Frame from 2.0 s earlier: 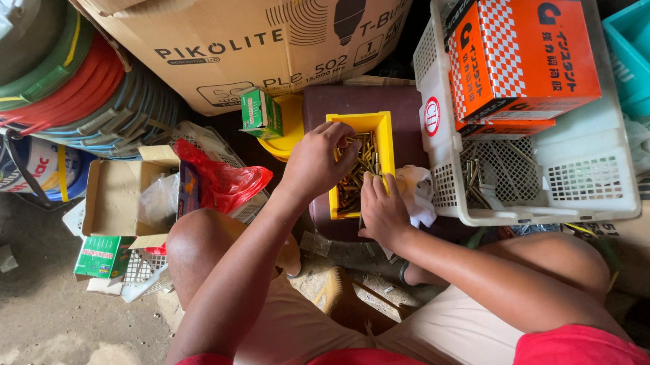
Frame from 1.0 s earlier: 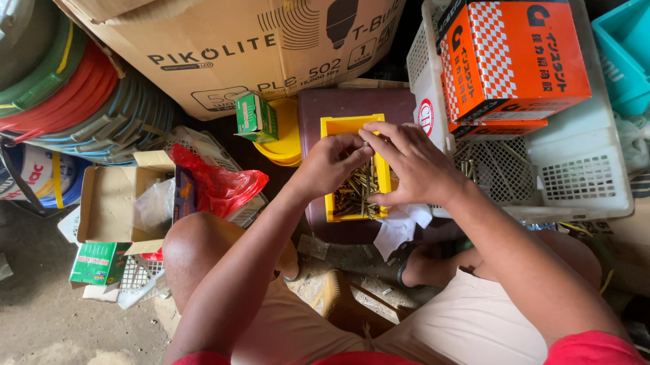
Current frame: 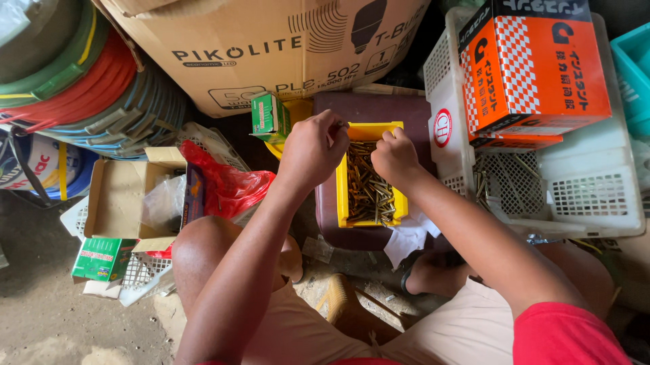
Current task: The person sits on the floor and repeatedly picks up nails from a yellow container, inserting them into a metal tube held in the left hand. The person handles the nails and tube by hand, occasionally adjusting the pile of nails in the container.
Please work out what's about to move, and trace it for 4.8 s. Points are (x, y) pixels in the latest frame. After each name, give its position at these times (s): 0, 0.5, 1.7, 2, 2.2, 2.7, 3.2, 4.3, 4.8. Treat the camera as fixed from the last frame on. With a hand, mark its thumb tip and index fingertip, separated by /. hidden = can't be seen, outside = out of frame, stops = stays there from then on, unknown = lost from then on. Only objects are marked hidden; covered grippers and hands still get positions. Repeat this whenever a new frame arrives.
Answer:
long metal bolt: hidden hidden (389, 142) (383, 140) (380, 139) (373, 109) (346, 104) (353, 101) (373, 128)
metal sleeve tube: hidden hidden (437, 136) (431, 133) (429, 134) (423, 136) (416, 152) hidden (433, 134)
left hand: (340, 132)/(344, 128) (343, 134)/(346, 129) (365, 145)/(371, 138) (357, 143)/(361, 135) (354, 141)/(359, 134) (349, 130)/(362, 116) (343, 127)/(353, 126) (336, 126)/(348, 123) (348, 140)/(364, 139)
right hand: (385, 152)/(388, 162) (372, 158)/(379, 159) (432, 142)/(435, 119) (440, 135)/(432, 126) (442, 135)/(432, 128) (435, 136)/(428, 130) (417, 140)/(407, 136) (389, 193)/(400, 170) (418, 141)/(405, 129)

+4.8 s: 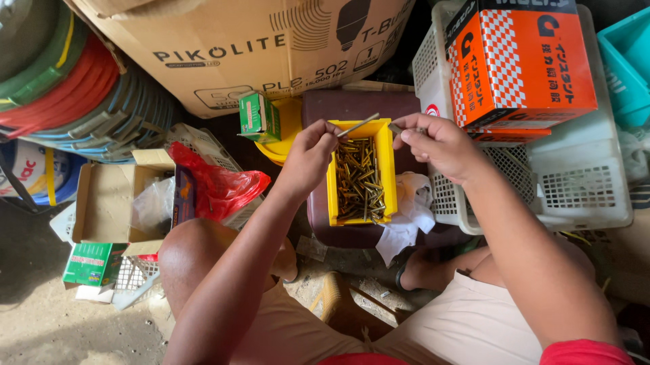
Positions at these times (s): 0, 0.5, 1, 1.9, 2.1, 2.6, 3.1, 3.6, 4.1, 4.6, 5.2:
long metal bolt: (357, 126) (366, 134) (369, 143) (371, 156) (373, 152) (380, 141) (375, 140) (382, 147) (385, 154) (382, 156) (346, 104)
metal sleeve tube: (418, 131) (444, 132) (437, 136) (425, 145) (421, 148) (415, 131) (409, 133) (407, 134) (392, 152) (386, 154) (348, 102)
metal sleeve tube: (395, 129) (408, 130) (400, 135) (382, 151) (380, 150) (376, 145) (370, 144) (376, 151) hidden hidden hidden
left hand: (333, 138)/(350, 137) (341, 142)/(357, 142) (345, 150)/(362, 148) (366, 150)/(370, 156) (378, 153)/(388, 161) (367, 148)/(376, 158) (363, 147)/(370, 155) (367, 154)/(373, 161) (374, 157)/(381, 162) (375, 157)/(381, 159) (336, 111)/(345, 117)
right hand: (403, 138)/(391, 126) (419, 130)/(415, 122) (411, 134)/(406, 128) (397, 142)/(393, 139) (389, 144)/(386, 145) (414, 141)/(397, 110) (411, 141)/(397, 127) (410, 135)/(408, 123) (384, 156)/(386, 145) (400, 148)/(396, 144) (391, 135)/(385, 132)

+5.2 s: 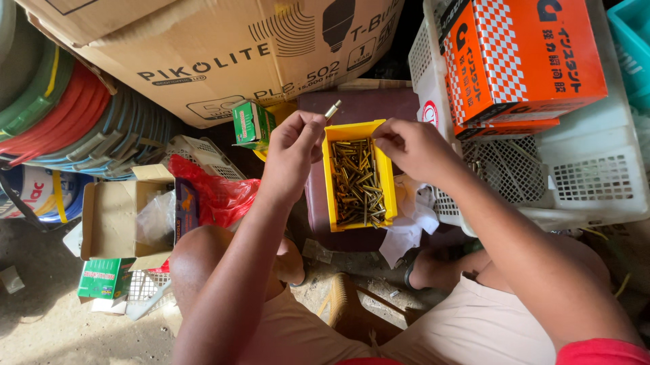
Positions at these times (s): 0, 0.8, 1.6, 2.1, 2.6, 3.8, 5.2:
long metal bolt: (330, 113) (340, 97) (340, 98) (337, 98) (331, 99) (373, 140) (331, 111)
metal sleeve tube: (332, 111) (342, 95) (342, 96) (338, 97) (331, 98) (375, 139) (332, 109)
small metal washer: hidden hidden hidden hidden hidden (381, 139) (338, 106)
left hand: (320, 121)/(330, 126) (329, 105)/(337, 109) (329, 107)/(339, 110) (325, 106)/(334, 110) (318, 108)/(327, 110) (368, 138)/(365, 152) (320, 112)/(325, 123)
right hand: (381, 139)/(376, 136) (346, 148)/(346, 154) (348, 147)/(348, 149) (348, 144)/(348, 148) (345, 153)/(346, 152) (388, 136)/(385, 133) (351, 144)/(355, 155)

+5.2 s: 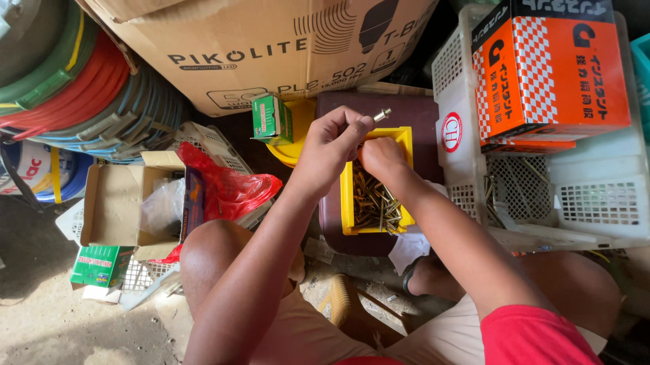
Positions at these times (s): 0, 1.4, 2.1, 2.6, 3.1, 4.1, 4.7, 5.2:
long metal bolt: (378, 118) (416, 167) (400, 174) stops
metal sleeve tube: (380, 117) (419, 166) (415, 175) stops
small metal washer: (386, 114) (424, 166) hidden hidden hidden hidden hidden hidden
left hand: (367, 118)/(370, 130) (406, 166)/(405, 172) (402, 180)/(400, 180) stops
right hand: (371, 149)/(374, 160) (436, 169)/(433, 159) (437, 163)/(431, 172) (433, 173)/(433, 178) (428, 184)/(431, 167) (431, 173)/(426, 175) stops

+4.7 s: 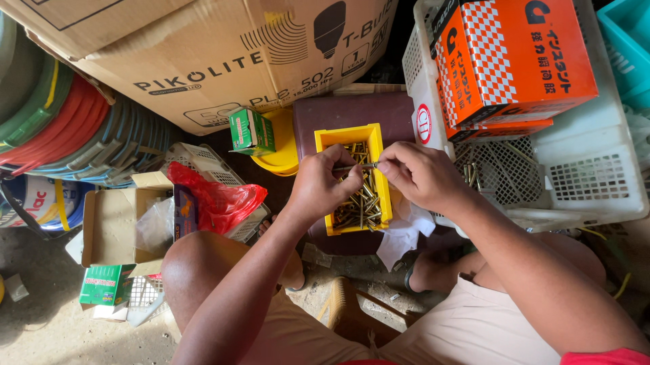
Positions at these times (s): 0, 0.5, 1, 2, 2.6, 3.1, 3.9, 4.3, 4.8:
long metal bolt: (354, 167) (354, 169) (354, 168) (355, 170) (374, 169) hidden hidden hidden hidden
metal sleeve tube: (367, 166) (367, 168) (367, 167) (367, 168) (382, 167) hidden hidden hidden hidden
left hand: (360, 169)/(354, 168) (362, 172)/(355, 172) (361, 171)/(356, 170) (361, 172)/(355, 171) (373, 170)/(377, 168) (343, 138)/(342, 145) (326, 131)/(327, 134) (319, 124)/(322, 129) (311, 123)/(314, 124)
right hand: (383, 163)/(382, 162) (380, 165)/(379, 165) (381, 167)/(380, 162) (375, 170)/(375, 160) (394, 164)/(390, 161) (483, 162)/(490, 163) (476, 175)/(459, 178) (448, 161)/(447, 161) (340, 155)/(346, 159)

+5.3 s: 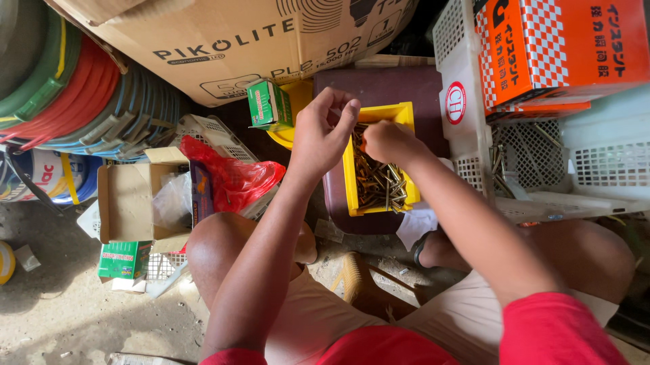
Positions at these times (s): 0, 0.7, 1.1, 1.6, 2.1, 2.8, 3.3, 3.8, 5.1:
left hand: (353, 104)/(355, 105) (357, 104)/(360, 105) (357, 104)/(359, 105) (357, 105)/(359, 105) (359, 106)/(361, 105) (358, 106)/(359, 106) (360, 105)/(359, 107) (366, 110)/(362, 112) (360, 114)/(366, 117)
right hand: (369, 141)/(369, 143) (384, 189)/(381, 185) (370, 133)/(373, 142) (370, 134)/(372, 143) (367, 141)/(376, 145) (365, 132)/(361, 139) (419, 133)/(407, 139) (391, 177)/(384, 171) (404, 130)/(400, 127)

